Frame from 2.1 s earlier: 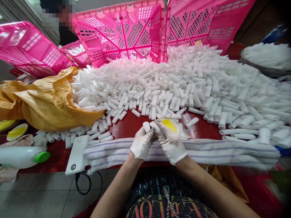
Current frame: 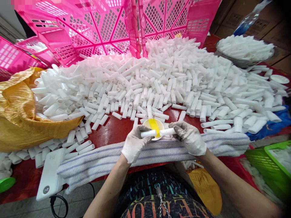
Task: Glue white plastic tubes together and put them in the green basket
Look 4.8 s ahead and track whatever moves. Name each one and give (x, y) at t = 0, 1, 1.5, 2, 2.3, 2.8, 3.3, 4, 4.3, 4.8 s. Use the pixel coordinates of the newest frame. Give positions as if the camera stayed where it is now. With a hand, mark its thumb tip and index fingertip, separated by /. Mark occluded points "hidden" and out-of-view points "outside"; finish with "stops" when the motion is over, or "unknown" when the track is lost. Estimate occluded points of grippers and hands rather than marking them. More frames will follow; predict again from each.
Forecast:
thin stick: hidden hidden hidden hidden hidden hidden hidden (160, 116) (151, 116) (156, 119)
white plastic tube: hidden hidden hidden hidden hidden hidden hidden (138, 103) (128, 112) (164, 134)
left hand: (155, 136)/(148, 130) (157, 142)/(144, 124) (158, 140)/(148, 120) (161, 140)/(147, 120) (159, 141)/(146, 119) (159, 141)/(146, 119) (157, 138)/(147, 119) (143, 114)/(148, 110) (134, 114)/(132, 110) (164, 140)/(166, 139)
right hand: (173, 125)/(170, 127) (212, 158)/(223, 164) (147, 122)/(147, 122) unknown

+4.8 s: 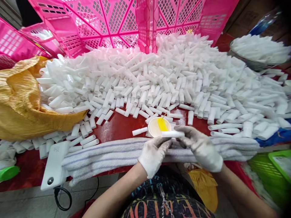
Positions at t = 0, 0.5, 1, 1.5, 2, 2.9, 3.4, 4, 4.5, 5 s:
white plastic tube: (172, 134) (168, 126) (169, 129) (172, 131) (177, 127) (187, 144) hidden hidden hidden hidden
white plastic tube: hidden (137, 113) (137, 113) (138, 116) (135, 117) (177, 143) hidden hidden hidden hidden
white plastic tube: (140, 131) (140, 131) (140, 131) (140, 131) (140, 131) (140, 131) (140, 131) (173, 127) (170, 125) (177, 127)
white plastic tube: hidden hidden hidden hidden hidden (129, 119) (127, 118) (135, 119) (139, 121) (144, 121)
left hand: (173, 141)/(174, 140) (130, 127)/(131, 121) (130, 118)/(136, 112) (136, 117)/(140, 115) (138, 115)/(134, 108) (180, 134)/(180, 145) (128, 119)/(125, 115) (135, 121)/(136, 116) (140, 122)/(139, 118) (147, 122)/(142, 115)
right hand: (177, 137)/(175, 128) (171, 126)/(171, 121) (172, 129)/(169, 123) (173, 135)/(172, 126) (177, 124)/(176, 125) (191, 133)/(187, 143) (168, 144)/(161, 140) (175, 125)/(171, 120) (172, 127)/(169, 121) unknown

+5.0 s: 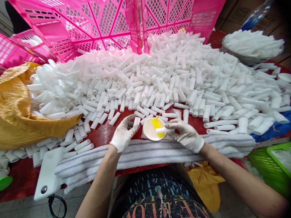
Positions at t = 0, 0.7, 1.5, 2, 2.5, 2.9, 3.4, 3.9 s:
white plastic tube: (170, 127) (179, 131) (184, 154) hidden hidden hidden hidden hidden
white plastic tube: (136, 123) (142, 131) (175, 154) hidden hidden hidden hidden hidden
white plastic tube: (170, 115) (170, 115) (170, 115) (169, 114) (178, 115) (162, 125) (166, 130) hidden
white plastic tube: (115, 119) (115, 119) (115, 119) (118, 120) (121, 121) (131, 122) (115, 115) (132, 124)
left hand: (141, 123)/(136, 117) (149, 132)/(145, 127) (178, 144)/(181, 152) (123, 120)/(120, 113) (124, 121)/(122, 119) (134, 123)/(132, 119) (117, 117)/(114, 111) (137, 124)/(132, 122)

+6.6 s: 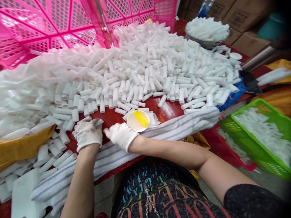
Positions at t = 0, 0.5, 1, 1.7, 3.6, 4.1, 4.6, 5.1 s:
white plastic tube: (107, 132) (147, 113) (145, 118) (149, 124) hidden hidden hidden hidden
white plastic tube: hidden (161, 100) (161, 100) (161, 100) (161, 102) (143, 113) (144, 117) (146, 120)
white plastic tube: hidden hidden hidden hidden (122, 120) (115, 119) (119, 124) (122, 125)
left hand: (103, 122)/(99, 120) (121, 119)/(119, 116) (124, 120)/(120, 118) (123, 120)/(123, 118) (123, 122)/(120, 119) (121, 120)/(112, 111) (125, 121)/(118, 119) (129, 124)/(123, 122)
right hand: (113, 131)/(112, 132) (149, 106)/(147, 109) (149, 118)/(146, 115) (151, 121)/(153, 123) (158, 105)/(158, 102) (143, 107)/(144, 109) (148, 117)/(146, 115) (149, 124)/(145, 116)

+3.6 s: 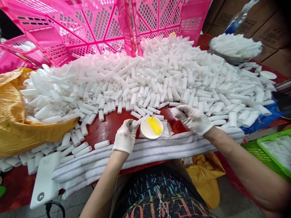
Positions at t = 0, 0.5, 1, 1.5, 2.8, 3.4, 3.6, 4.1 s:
white plastic tube: (178, 113) (158, 120) (159, 124) (161, 127) (163, 136) (180, 148) (183, 147) hidden
white plastic tube: (135, 123) (130, 121) (133, 126) (135, 128) (151, 139) (169, 148) (172, 146) hidden
left hand: (136, 125)/(133, 121) (135, 123)/(128, 113) (139, 125)/(132, 121) (142, 128)/(136, 125) (150, 130)/(153, 143) (170, 134)/(171, 149) (172, 134)/(174, 148) (105, 143)/(104, 139)
right hand: (174, 114)/(174, 112) (158, 114)/(158, 116) (162, 125)/(160, 123) (162, 132)/(158, 123) (167, 133)/(166, 131) (182, 137)/(182, 147) (187, 136)/(181, 144) unknown

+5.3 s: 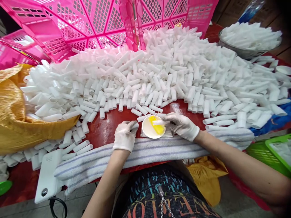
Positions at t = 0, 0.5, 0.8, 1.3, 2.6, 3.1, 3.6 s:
white plastic tube: (134, 126) (131, 125) (135, 128) (145, 134) (177, 150) hidden hidden
white plastic tube: (161, 122) (162, 126) (163, 127) (167, 130) (186, 147) hidden hidden
left hand: (136, 127)/(136, 123) (134, 123)/(129, 121) (142, 129)/(133, 126) (153, 135)/(147, 129) (178, 142)/(181, 144) (107, 112)/(99, 108) (132, 123)/(133, 119)
right hand: (164, 123)/(161, 118) (165, 127)/(161, 122) (165, 130)/(163, 124) (172, 126)/(170, 125) (191, 135)/(186, 139) unknown

